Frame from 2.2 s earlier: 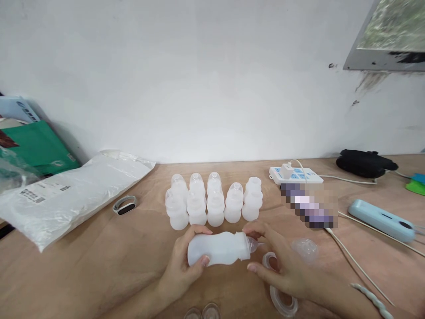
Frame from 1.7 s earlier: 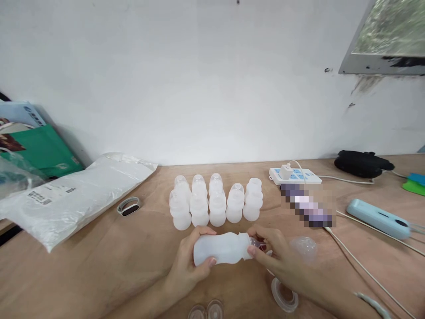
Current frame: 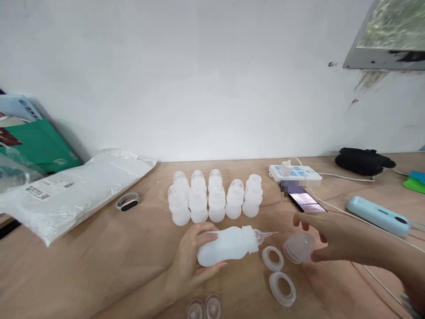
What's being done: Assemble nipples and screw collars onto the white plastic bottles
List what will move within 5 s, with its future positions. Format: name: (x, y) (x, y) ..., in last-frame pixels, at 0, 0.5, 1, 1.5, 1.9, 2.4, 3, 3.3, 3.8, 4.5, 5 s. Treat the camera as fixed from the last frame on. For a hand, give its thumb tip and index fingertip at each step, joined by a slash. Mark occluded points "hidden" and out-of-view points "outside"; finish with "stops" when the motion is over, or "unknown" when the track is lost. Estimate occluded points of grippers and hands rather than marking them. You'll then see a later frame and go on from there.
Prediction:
white plastic bottle: (224, 246) (223, 245) (218, 241) (223, 261) (223, 261) (275, 190) (233, 185) stops
screw collar with clear nipple: (253, 238) (252, 237) (246, 232) (252, 253) (251, 253) (318, 183) (235, 175) stops
clear dome cap: (300, 245) (281, 225) (266, 232) (263, 252) (261, 251) (333, 182) (235, 171) stops
translucent screw collar ring: (273, 258) (273, 258) (273, 258) (273, 258) (273, 258) (273, 258) (273, 258) (273, 258) (273, 258) (270, 260) (222, 255)
clear silicone nipple: (213, 307) (213, 307) (213, 307) (213, 307) (213, 307) (213, 307) (213, 307) (213, 307) (213, 303) (214, 249) (223, 254)
left hand: (222, 261)/(219, 238) (222, 256)/(218, 236) (219, 256)/(211, 232) (225, 278)/(223, 250) (224, 279)/(222, 249) (228, 297)/(229, 248) (224, 288)/(229, 255) (225, 274)/(229, 261) outside/(225, 305) (230, 257)/(226, 253) (233, 289)/(228, 230)
right hand: (308, 245)/(301, 233) (285, 225)/(292, 225) (260, 243)/(250, 223) (259, 268)/(256, 258) (257, 268)/(251, 253) (316, 187)/(303, 185) (235, 179)/(231, 169) (241, 180)/(232, 169) (260, 230)/(261, 234) (275, 256)/(268, 264) (225, 269)/(217, 257)

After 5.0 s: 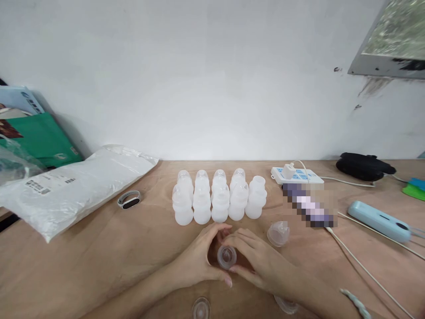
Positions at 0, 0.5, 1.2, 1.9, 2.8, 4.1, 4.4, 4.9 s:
white plastic bottle: (254, 204) (254, 204) (254, 204) (254, 204) (256, 207) (226, 248) stops
translucent screw collar ring: (226, 256) (226, 258) (230, 265) (231, 267) (264, 196) (247, 240) stops
clear silicone nipple: (226, 255) (226, 258) (230, 264) (230, 267) (266, 194) (253, 237) stops
left hand: (238, 291)/(232, 231) (238, 284)/(235, 241) (237, 290)/(224, 262) (240, 309)/(233, 257) (240, 295)/(237, 249) (233, 263)/(229, 255) (232, 265)/(231, 253) (231, 265)/(231, 252)
right hand: (229, 270)/(222, 258) (230, 267)/(224, 265) (241, 259)/(235, 272) (235, 281)/(226, 268) (262, 205)/(260, 191) (242, 233)/(242, 225) (247, 243)/(241, 222) (247, 234)/(241, 225)

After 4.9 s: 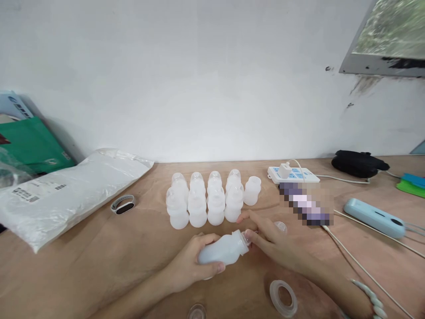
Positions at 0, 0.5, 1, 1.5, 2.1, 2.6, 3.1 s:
white plastic bottle: (222, 250) (221, 252) (221, 253) (221, 246) (220, 250) (217, 252) (260, 211)
clear dome cap: (280, 228) (280, 228) (280, 228) (276, 235) (250, 237) (244, 237) (268, 193)
translucent screw collar ring: (241, 241) (241, 243) (240, 244) (238, 236) (238, 240) (234, 240) (266, 198)
clear silicone nipple: (247, 237) (247, 240) (247, 239) (245, 231) (246, 237) (241, 236) (268, 192)
left hand: (226, 269)/(227, 255) (226, 269)/(226, 256) (223, 265)/(225, 241) (221, 258)/(221, 237) (224, 262)/(222, 239) (224, 267)/(223, 242) (222, 256)/(226, 240)
right hand: (242, 236)/(237, 227) (239, 253)/(236, 237) (236, 242)/(239, 243) (282, 226)/(286, 232) (246, 246)/(235, 233) (236, 247)/(231, 236) (262, 199)/(269, 199)

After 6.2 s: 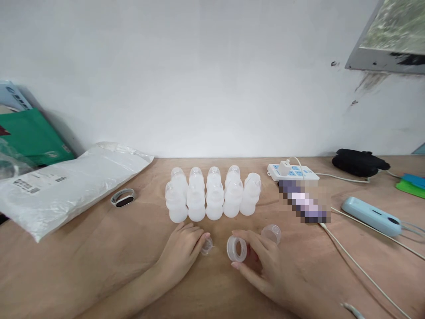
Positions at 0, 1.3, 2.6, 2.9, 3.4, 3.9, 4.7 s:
white plastic bottle: hidden hidden hidden hidden hidden (274, 173) (287, 178)
clear dome cap: (271, 235) (271, 235) (265, 238) (252, 243) (271, 220) stops
translucent screw collar ring: (236, 248) (221, 265) (219, 254) stops
clear silicone nipple: (207, 245) (222, 265) (220, 252) stops
left hand: (208, 232)/(202, 253) (232, 298)/(228, 265) (227, 274)/(226, 247) (227, 276)/(225, 247) (227, 276)/(225, 245) (229, 280)/(224, 245) (229, 268)/(222, 234)
right hand: (240, 257)/(233, 239) (229, 261)/(224, 270) (262, 241)/(266, 236) (252, 249)/(250, 236) (267, 194)/(261, 180) (273, 178)/(269, 171) (295, 177)/(300, 170)

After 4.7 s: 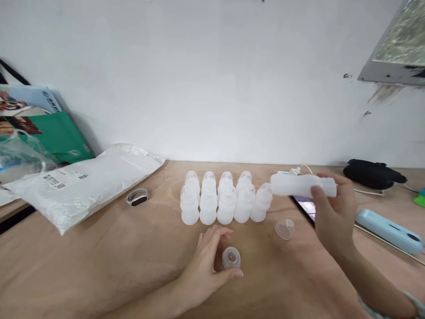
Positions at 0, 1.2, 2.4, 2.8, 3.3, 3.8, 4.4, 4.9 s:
white plastic bottle: (302, 186) (223, 235) (227, 242) (230, 248) (226, 234) (227, 245) (227, 242) (235, 262)
translucent screw collar ring: (231, 259) (231, 259) (257, 237) (260, 241) (253, 228) (257, 248) (256, 243) (264, 249)
clear silicone nipple: (232, 257) (232, 257) (266, 235) (269, 240) (261, 226) (266, 250) (265, 242) hidden
left hand: (242, 273)/(234, 238) (218, 252)/(215, 228) (215, 253)/(213, 231) (225, 261)/(223, 238) (219, 240)/(219, 227) (219, 246)/(220, 232) (216, 245)/(223, 233) (231, 288)/(229, 246)
right hand: (311, 185)/(315, 178) (268, 211)/(285, 189) (258, 242)/(255, 228) (269, 218)/(267, 255) (262, 236)/(266, 228) (256, 236)/(254, 250) (252, 249)/(250, 238) (252, 237)/(262, 253)

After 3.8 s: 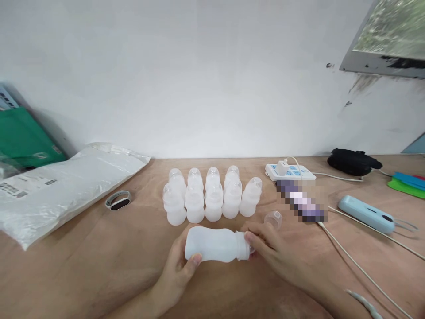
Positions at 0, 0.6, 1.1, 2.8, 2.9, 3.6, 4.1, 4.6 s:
white plastic bottle: (212, 245) (213, 242) (221, 262) (217, 260) (217, 259) (221, 260) (221, 247) (222, 250)
clear dome cap: (273, 221) (273, 221) (273, 221) (255, 242) (254, 242) (261, 238) (262, 231) (264, 241)
translucent screw collar ring: (242, 245) (242, 241) (249, 246) (245, 246) (244, 246) (251, 242) (248, 235) (249, 243)
clear silicone nipple: (252, 247) (251, 239) hidden (255, 242) (254, 241) (260, 239) (259, 231) (261, 241)
left hand: (202, 248)/(206, 231) (200, 247)/(209, 232) (217, 290)/(214, 247) (209, 287)/(207, 241) (209, 287)/(207, 241) (218, 292)/(212, 244) (217, 267)/(213, 246) (217, 266)/(214, 256)
right hand: (243, 233)/(241, 247) (238, 247)/(237, 235) (238, 235)/(249, 249) (256, 263)/(250, 235) (255, 264)/(249, 235) (252, 230)/(254, 239) (253, 266)/(240, 227) (245, 257)/(241, 236)

